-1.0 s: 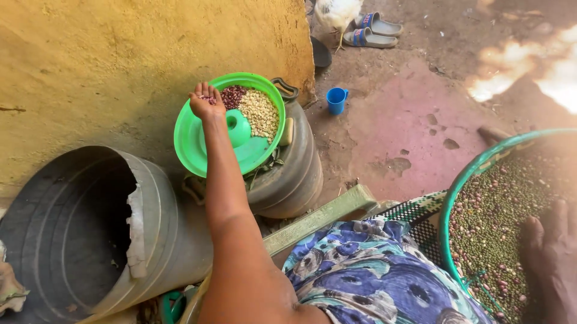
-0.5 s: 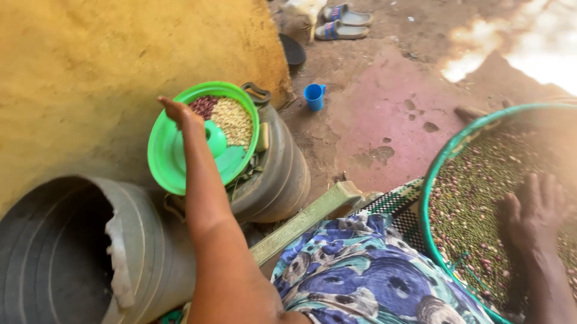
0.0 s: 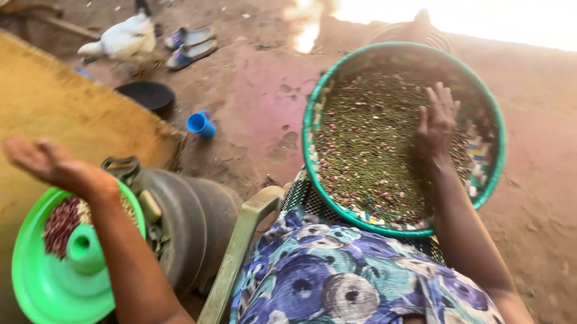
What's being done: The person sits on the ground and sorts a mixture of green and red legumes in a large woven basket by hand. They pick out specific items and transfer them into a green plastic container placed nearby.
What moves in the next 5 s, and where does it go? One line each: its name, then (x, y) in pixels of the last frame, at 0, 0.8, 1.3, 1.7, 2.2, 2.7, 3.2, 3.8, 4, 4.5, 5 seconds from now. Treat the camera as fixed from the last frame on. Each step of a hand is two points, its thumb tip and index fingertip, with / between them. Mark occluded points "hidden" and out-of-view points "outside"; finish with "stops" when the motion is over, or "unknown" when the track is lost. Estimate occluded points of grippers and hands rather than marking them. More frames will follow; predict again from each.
green and red legume mixture: (383, 148) (398, 135) (390, 142) (390, 150) (387, 155) stops
left hand: (38, 142)/(7, 147) (322, 125)/(311, 100) (324, 127)/(312, 99) (345, 108)/(354, 79) (382, 108)/(380, 104) (391, 96)/(387, 95) (387, 93)/(383, 90) (365, 81)/(369, 78) (372, 78)/(375, 83) (379, 97)/(374, 93) (384, 79)/(384, 85)
right hand: (422, 108)/(426, 88) (323, 158)/(314, 134) (379, 150)/(377, 128) (402, 111)/(395, 109) (389, 112)/(391, 103) (394, 105)/(394, 95) (391, 104)/(392, 96) (394, 91)/(394, 81) (379, 96)/(381, 91) (381, 103)/(383, 95) (402, 90)/(402, 88)

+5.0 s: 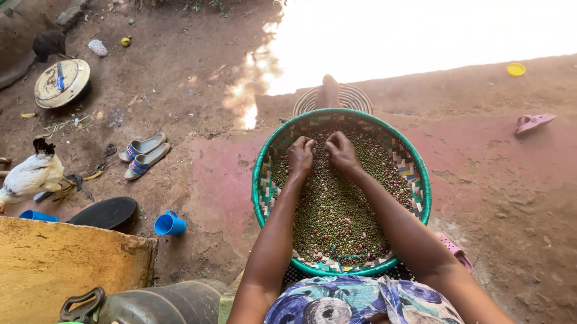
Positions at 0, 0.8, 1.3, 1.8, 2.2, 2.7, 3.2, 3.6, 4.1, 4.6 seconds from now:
left hand: (311, 139)/(313, 143) (301, 141)/(310, 133) (304, 131)/(311, 149) (312, 157)/(313, 156) (315, 141)/(316, 148) (306, 146)/(303, 145) (312, 147)/(309, 144) (314, 154)/(315, 157) (309, 153)/(311, 154) (318, 156)/(316, 157)
right hand: (328, 143)/(327, 141) (318, 155)/(311, 145) (332, 143)/(326, 141) (321, 159)/(322, 159) (335, 140)/(332, 135) (316, 166)/(315, 162) (338, 141)/(331, 137) (322, 155)/(319, 147) (339, 145)/(332, 141) (320, 157)/(321, 154)

